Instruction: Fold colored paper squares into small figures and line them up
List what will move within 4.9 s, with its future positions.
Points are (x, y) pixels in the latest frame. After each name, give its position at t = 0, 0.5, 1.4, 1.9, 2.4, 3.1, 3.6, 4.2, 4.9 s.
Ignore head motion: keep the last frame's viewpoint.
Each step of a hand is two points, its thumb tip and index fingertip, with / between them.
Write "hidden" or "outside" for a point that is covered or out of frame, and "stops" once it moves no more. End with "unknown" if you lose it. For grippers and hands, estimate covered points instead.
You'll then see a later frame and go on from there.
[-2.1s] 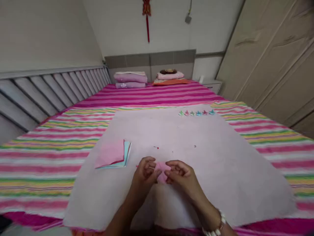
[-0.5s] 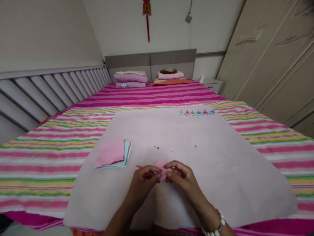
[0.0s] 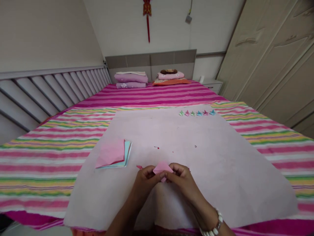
left hand: (166, 173)/(165, 174) (160, 167)/(159, 172) (161, 174)/(162, 169) (163, 173)/(165, 176) (159, 168)/(158, 174) (162, 174)/(160, 174) (163, 173)/(160, 174) (167, 166)/(170, 162) (167, 175)/(172, 170)
right hand: (162, 171)/(165, 176) (168, 167)/(169, 173) (167, 172)/(165, 167) (166, 171)/(164, 177) (166, 170)/(170, 175) (167, 169)/(168, 175) (167, 172)/(164, 169) (168, 166)/(163, 165) (166, 166)/(167, 166)

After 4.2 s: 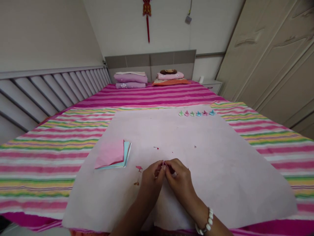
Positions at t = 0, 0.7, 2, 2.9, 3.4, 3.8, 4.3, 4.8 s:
pink folded paper figure: (163, 165) (166, 171) (161, 172) stops
left hand: (167, 167)/(170, 163) (166, 176)/(171, 170) (160, 164)/(160, 174) (163, 173)/(159, 170) (163, 172)/(162, 173) (160, 171)/(163, 174) (164, 173)/(156, 171) (162, 170)/(162, 176)
right hand: (168, 166)/(162, 165) (166, 167)/(166, 166) (159, 177)/(161, 182) (164, 172)/(165, 167) (164, 173)/(165, 171) (166, 175)/(166, 174) (162, 177)/(163, 168) (163, 171)/(165, 176)

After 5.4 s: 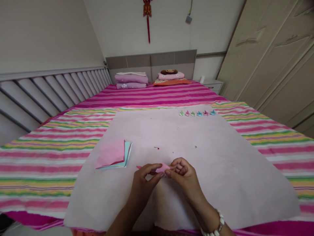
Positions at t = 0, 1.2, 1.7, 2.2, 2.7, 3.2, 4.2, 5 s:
pink folded paper figure: (163, 168) (163, 171) (162, 172) (165, 164) (166, 158) stops
left hand: (163, 173)/(163, 165) (163, 171)/(161, 174) (162, 168)/(162, 174) (162, 166)/(164, 166) (163, 158)/(164, 159) stops
right hand: (166, 170)/(172, 167) (165, 171)/(167, 173) (165, 167)/(167, 172) (167, 161)/(169, 161) (167, 156)/(169, 157) (167, 154)/(168, 155) (167, 155)/(166, 158) (173, 156)/(169, 156)

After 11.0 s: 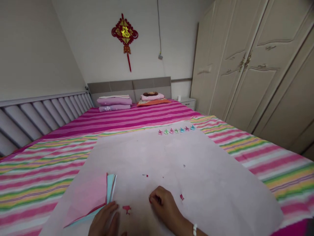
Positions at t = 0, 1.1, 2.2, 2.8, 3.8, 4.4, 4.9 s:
light blue paper square: (110, 189) (110, 189) (109, 193) (108, 193) (106, 193) (137, 192) (151, 208)
left hand: (116, 214)/(116, 206) (101, 205)/(96, 194) (94, 215)/(105, 204) (104, 212)/(106, 197) (101, 212)/(104, 200) (106, 209)/(110, 199) (137, 208)/(146, 206)
right hand: (154, 199)/(150, 203) (114, 206)/(109, 207) (114, 206)/(109, 202) (114, 206)/(110, 201) (109, 206)/(103, 212) (158, 202)/(156, 202) (172, 209)/(169, 197)

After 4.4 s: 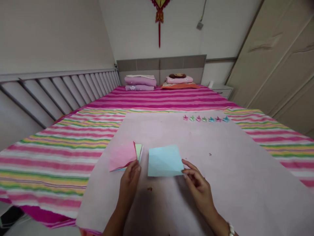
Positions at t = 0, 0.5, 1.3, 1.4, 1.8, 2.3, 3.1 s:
light blue paper square: (165, 161) (178, 176) (186, 199) (183, 195) (184, 196) (180, 196) (187, 203)
left hand: (138, 166)/(140, 160) (167, 173)/(173, 174) (183, 182)/(185, 180) (181, 179)/(183, 177) (186, 185)/(184, 185) (178, 181)/(161, 164) (180, 184)/(181, 190)
right hand: (184, 174)/(182, 174) (200, 184)/(196, 174) (194, 175)/(189, 168) (191, 178)/(189, 167) (187, 185)/(177, 181) (187, 183)/(185, 192) (187, 190)/(191, 204)

